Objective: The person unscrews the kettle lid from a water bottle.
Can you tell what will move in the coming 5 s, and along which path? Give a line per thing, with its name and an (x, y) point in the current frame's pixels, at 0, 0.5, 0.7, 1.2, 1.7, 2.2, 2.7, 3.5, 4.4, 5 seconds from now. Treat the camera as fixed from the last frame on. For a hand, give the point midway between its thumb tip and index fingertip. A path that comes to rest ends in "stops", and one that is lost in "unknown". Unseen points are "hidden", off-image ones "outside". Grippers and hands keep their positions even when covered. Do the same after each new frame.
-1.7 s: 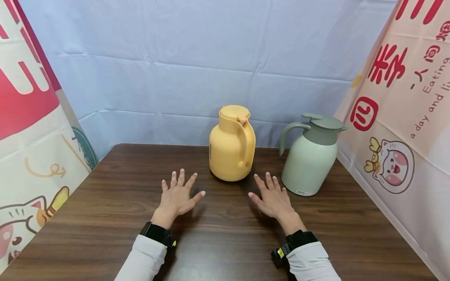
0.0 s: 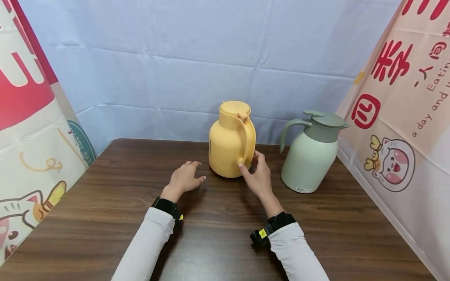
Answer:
yellow thermos kettle: (231, 144) (231, 144) (231, 144) (231, 144) (231, 145) (231, 149) (230, 157) (231, 169) (230, 171) (230, 173)
yellow and white kettle lid: (236, 108) (236, 108) (236, 108) (236, 108) (236, 108) (235, 113) (233, 119) (234, 129) stops
left hand: (209, 170) (209, 167) (208, 165) (206, 164) (205, 165) (205, 174) (203, 185) (199, 197) (199, 185) (211, 149)
right hand: (251, 157) (250, 148) (247, 148) (248, 149) (247, 150) (253, 156) (260, 162) (266, 171) stops

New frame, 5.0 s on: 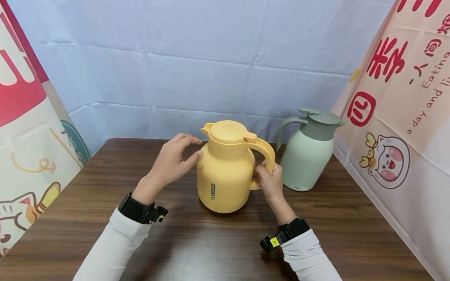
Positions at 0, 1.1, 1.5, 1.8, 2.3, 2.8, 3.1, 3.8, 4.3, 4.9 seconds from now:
left hand: (207, 148) (246, 130) (255, 135) (257, 137) (257, 137) (256, 137) (256, 136) (257, 131) stops

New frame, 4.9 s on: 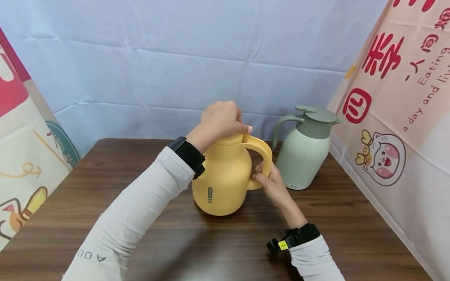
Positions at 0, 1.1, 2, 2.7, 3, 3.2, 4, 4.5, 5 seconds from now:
left hand: (250, 130) (233, 117) (212, 125) (213, 141) (221, 147) (231, 149) (253, 139) (254, 129) (242, 120)

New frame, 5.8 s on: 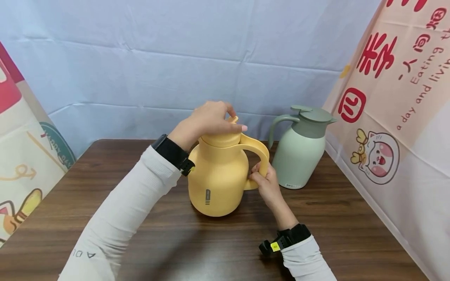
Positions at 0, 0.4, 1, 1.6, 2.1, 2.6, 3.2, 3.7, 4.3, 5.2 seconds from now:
yellow and white kettle lid: (221, 130) (221, 130) (220, 130) (216, 122) (197, 118) (174, 121) (159, 145) (156, 164) (155, 180) (157, 188)
left hand: (245, 123) (244, 137) (242, 136) (239, 121) (217, 117) (194, 118) (180, 144) (177, 162) (174, 179) (172, 185)

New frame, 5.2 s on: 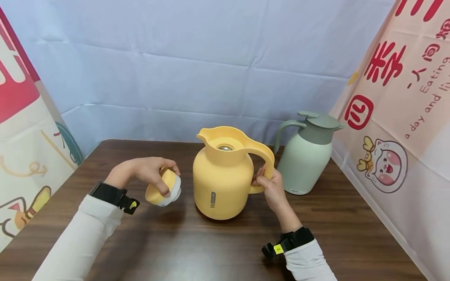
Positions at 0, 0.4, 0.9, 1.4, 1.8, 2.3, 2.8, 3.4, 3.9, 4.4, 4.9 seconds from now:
yellow thermos kettle: (224, 175) (224, 175) (225, 174) (224, 174) (224, 174) (224, 174) (224, 174) (224, 165) (225, 152) (226, 144) (227, 139)
yellow and white kettle lid: (164, 188) (169, 192) (170, 191) (168, 193) (169, 196) (169, 200) (168, 201) (172, 194) (181, 181) (185, 169) (186, 160)
left hand: (179, 186) (174, 187) (171, 190) (172, 189) (174, 195) (174, 202) (171, 201) (175, 194) (184, 180) (188, 168) (190, 160)
right hand: (263, 179) (263, 180) (262, 180) (263, 179) (263, 179) (263, 179) (264, 177) (261, 168) (261, 154) (259, 145) (259, 141)

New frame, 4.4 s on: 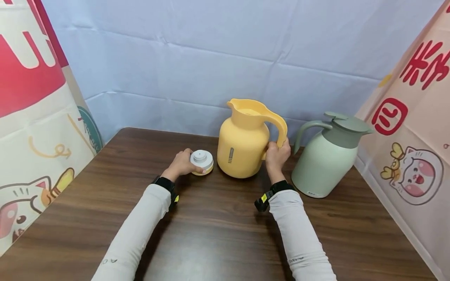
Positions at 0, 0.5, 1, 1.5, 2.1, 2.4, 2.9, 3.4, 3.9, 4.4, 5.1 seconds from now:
yellow and white kettle lid: (201, 162) (202, 152) (205, 151) stops
green thermos kettle: (327, 157) (327, 157) (327, 157) (327, 157) (327, 157) (327, 157) (329, 156) (327, 156) (318, 155) (306, 156) (297, 164)
left hand: (205, 162) (207, 153) (207, 152) (208, 151) (208, 156) (212, 160) (214, 164) (214, 167) (212, 172) (209, 177) (201, 182)
right hand: (279, 144) (279, 139) (277, 136) (277, 137) (286, 139) (298, 139) (304, 133) (303, 134) (300, 143) (310, 156) (315, 174)

